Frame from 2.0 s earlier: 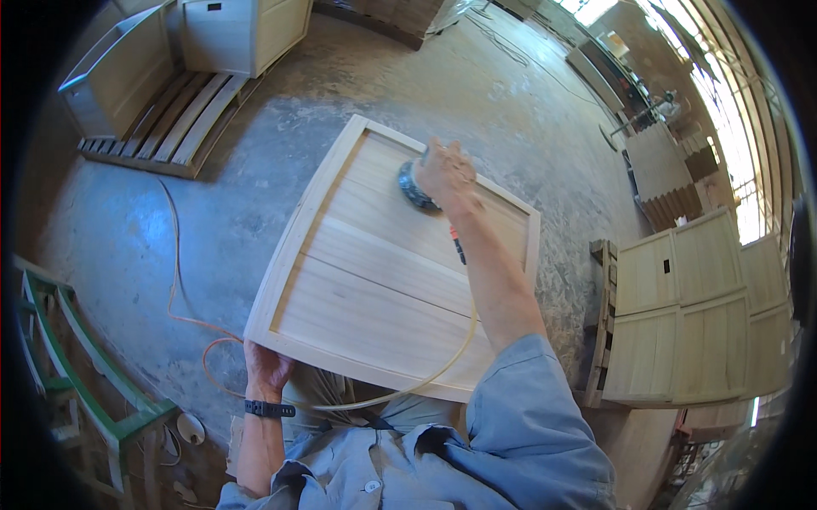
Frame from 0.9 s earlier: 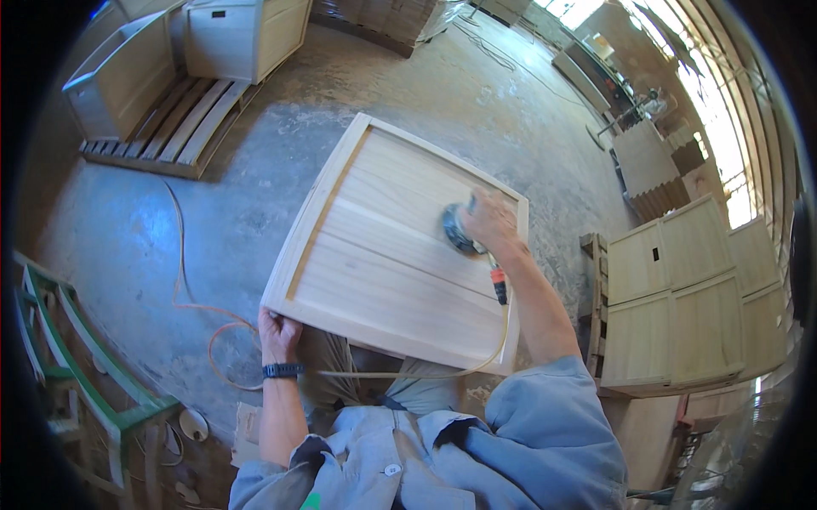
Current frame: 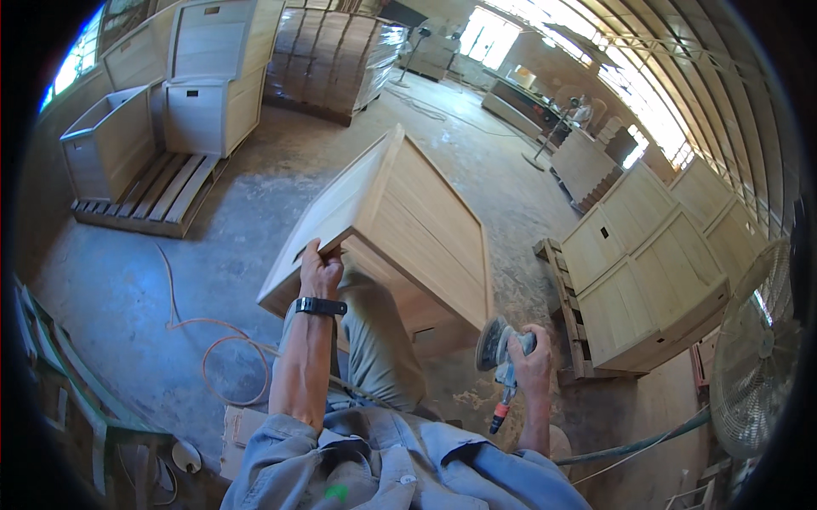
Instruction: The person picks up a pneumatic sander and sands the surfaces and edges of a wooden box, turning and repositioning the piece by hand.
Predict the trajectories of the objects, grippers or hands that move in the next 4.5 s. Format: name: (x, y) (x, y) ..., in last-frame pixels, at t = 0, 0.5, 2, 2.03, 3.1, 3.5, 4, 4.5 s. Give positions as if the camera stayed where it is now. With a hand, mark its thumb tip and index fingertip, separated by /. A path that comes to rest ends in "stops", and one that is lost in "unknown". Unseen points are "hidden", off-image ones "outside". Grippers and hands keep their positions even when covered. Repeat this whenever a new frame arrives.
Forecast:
wooden box with handle slots: (389, 242) (358, 233) (381, 257) (380, 259) (383, 282) (382, 283) (385, 277) (385, 275)
pneumatic orbital sander: (502, 348) (502, 366) (478, 290) (476, 288) (472, 303) (473, 274) (479, 259) (478, 253)
left hand: (316, 237)/(319, 235) (391, 266)/(390, 264) (300, 215)/(283, 201) (300, 215)/(282, 202) (321, 185)/(306, 188) stops
right hand: (512, 340)/(526, 329) (513, 362)/(527, 353) (479, 281)/(487, 271) (478, 278)/(487, 268) (476, 303)/(483, 288) (477, 268)/(483, 259) (482, 248)/(488, 242) (480, 241)/(487, 235)

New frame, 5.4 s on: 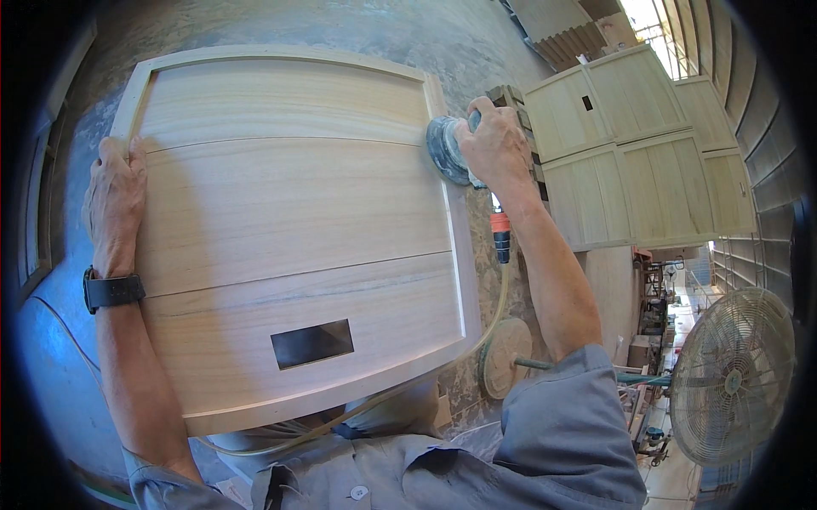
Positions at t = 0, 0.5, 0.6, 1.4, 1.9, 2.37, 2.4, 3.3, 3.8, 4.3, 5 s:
wooden box with handle slots: (294, 232) (291, 231) (289, 230) (287, 222) (283, 217) (276, 215) (276, 215) (264, 209) (256, 206) (236, 211) (237, 216)
pneumatic orbital sander: (456, 149) (446, 126) (444, 117) (441, 90) (408, 58) (433, 71) (431, 71) (327, 50) (296, 47) (254, 49) (195, 55)
right hand: (461, 124)/(473, 109) (451, 100)/(465, 85) (449, 93)/(462, 80) (444, 64)/(458, 55) (412, 33)/(426, 23) (432, 47)/(444, 37) (432, 47)/(444, 38) (324, 19)/(338, 8) (289, 17)/(304, 5) (245, 18)/(261, 3) (176, 27)/(193, 9)

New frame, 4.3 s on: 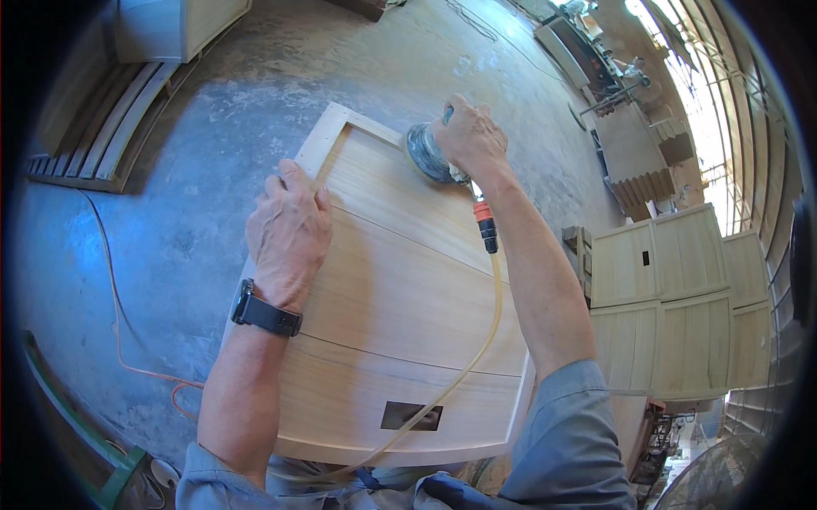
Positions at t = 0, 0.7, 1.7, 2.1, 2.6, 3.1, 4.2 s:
wooden box with handle slots: (389, 291) (399, 295) (387, 300) (394, 312) (387, 309) (392, 313) (386, 305)
pneumatic orbital sander: (434, 153) (390, 130) (330, 108) (317, 139) (298, 181) (324, 133) (269, 241)
left hand: (317, 189)/(289, 174) (323, 189)/(306, 188) (301, 196)/(291, 217) (285, 374)/(240, 340) (257, 394)/(229, 371) (249, 397)/(229, 375) (235, 393)/(214, 363)
right hand: (439, 122)/(450, 111) (386, 94)/(399, 81) (327, 77)/(341, 62) (310, 104)/(321, 86) (295, 152)/(307, 129) (314, 106)/(328, 87) (258, 217)/(266, 184)

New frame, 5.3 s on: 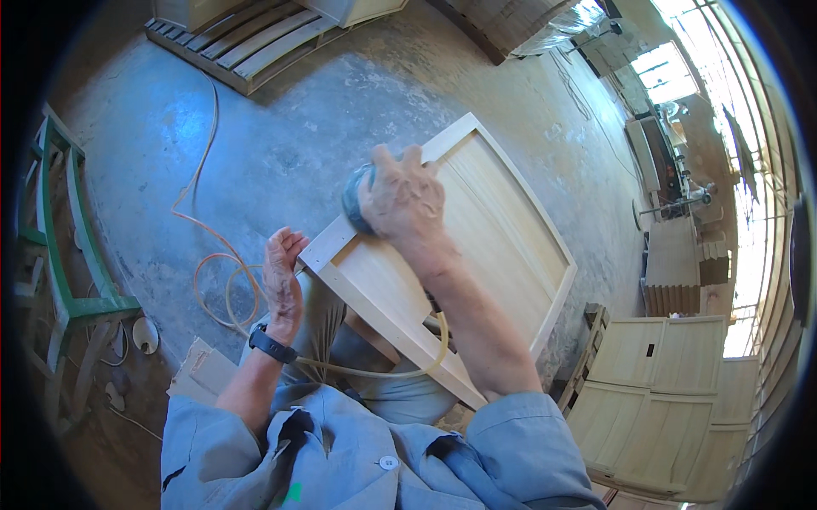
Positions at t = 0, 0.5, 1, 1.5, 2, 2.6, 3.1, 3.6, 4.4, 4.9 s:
wooden box with handle slots: (453, 255) (453, 255) (453, 255) (453, 255) (453, 255) (453, 255) (453, 255) (453, 255) (449, 267) (449, 273)
pneumatic orbital sander: (371, 200) (304, 238) (365, 180) (309, 247) (337, 274) (329, 254) (422, 351) (400, 338) (508, 399) (518, 391)
left hand: (270, 243)/(289, 229) (236, 254)/(257, 246) (229, 259)/(251, 253) (217, 262)/(240, 257) (225, 264)/(240, 259) (215, 270)/(232, 265) (231, 268)/(248, 266) (229, 241)/(241, 234) (357, 212)/(342, 177) (353, 212)/(338, 177)
right hand: (372, 181)/(383, 166) (297, 239)/(302, 219) (364, 161)/(374, 147) (305, 247)/(307, 230) (337, 274)/(341, 257) (327, 248)/(336, 230) (426, 345)/(438, 330) (392, 345)/(404, 335) (519, 394)/(530, 391) (526, 385)/(538, 382)

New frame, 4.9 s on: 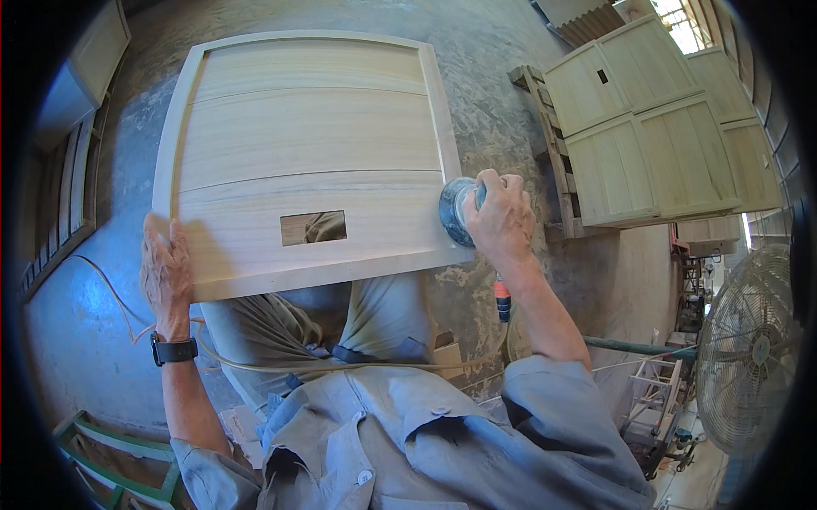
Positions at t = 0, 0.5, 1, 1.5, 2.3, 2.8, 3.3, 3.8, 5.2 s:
wooden box with handle slots: (311, 163) (307, 166) (306, 166) (304, 162) (307, 153) (308, 147) (311, 153) (305, 161) (295, 160)
pneumatic orbital sander: (466, 210) (455, 175) (439, 129) (446, 108) (451, 212) (430, 263) (449, 175) (437, 78) (217, 61)
left hand: (173, 225)/(148, 216) (169, 228)/(145, 222) (167, 231)/(143, 224) (166, 232)/(141, 228) (169, 224)/(157, 227) (173, 221)/(168, 234) (165, 223)/(167, 244) (159, 232)/(160, 248) (170, 233)/(174, 257)
right hand: (469, 197)/(480, 184) (461, 158)/(472, 146) (441, 108)/(452, 91) (446, 85)/(457, 75) (454, 201)/(462, 182) (434, 260)/(442, 238) (449, 160)/(457, 143) (432, 56)/(444, 47) (207, 44)/(213, 30)

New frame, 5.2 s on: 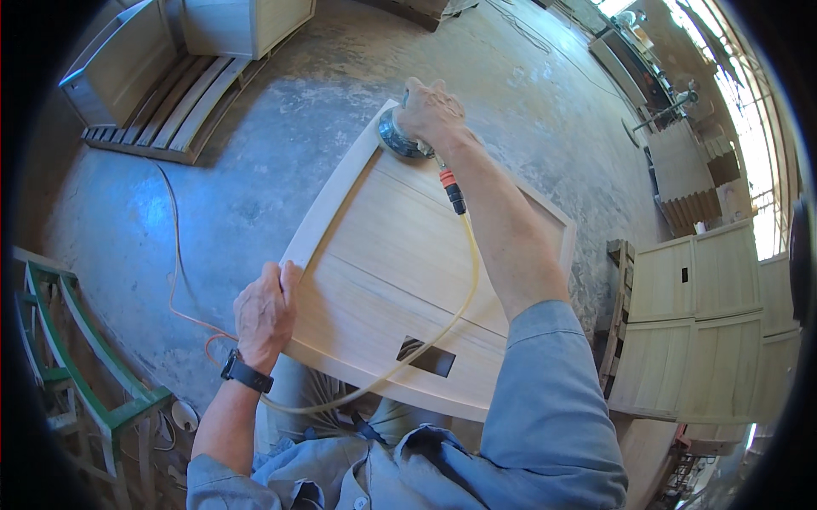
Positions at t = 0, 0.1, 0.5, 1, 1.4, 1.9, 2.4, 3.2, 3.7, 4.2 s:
wooden box with handle slots: (421, 265) (418, 264) (415, 271) (421, 275) (425, 278) (418, 285) (403, 278) (424, 259) (431, 262) (434, 265)
pneumatic orbital sander: (405, 131) (401, 141) (538, 228) (454, 215) (361, 286) (473, 352) (475, 315) (326, 301) (368, 207) (489, 202)
left hand: (289, 267)/(278, 286) (288, 265)/(278, 285) (293, 264)/(285, 279) (274, 256)/(274, 268) (254, 253)/(257, 256) (287, 259)/(280, 265) (233, 244)/(264, 254) (222, 275)/(257, 271) (233, 279)/(262, 283) (236, 276)/(265, 283)
right hand: (406, 109)/(414, 96) (404, 121)/(410, 105) (540, 204)/(550, 193) (452, 189)/(464, 175) (358, 269)/(366, 245) (480, 344)/(495, 325) (480, 300)/(495, 285) (319, 296)/(323, 271) (370, 183)/(380, 163) (497, 184)/(505, 169)

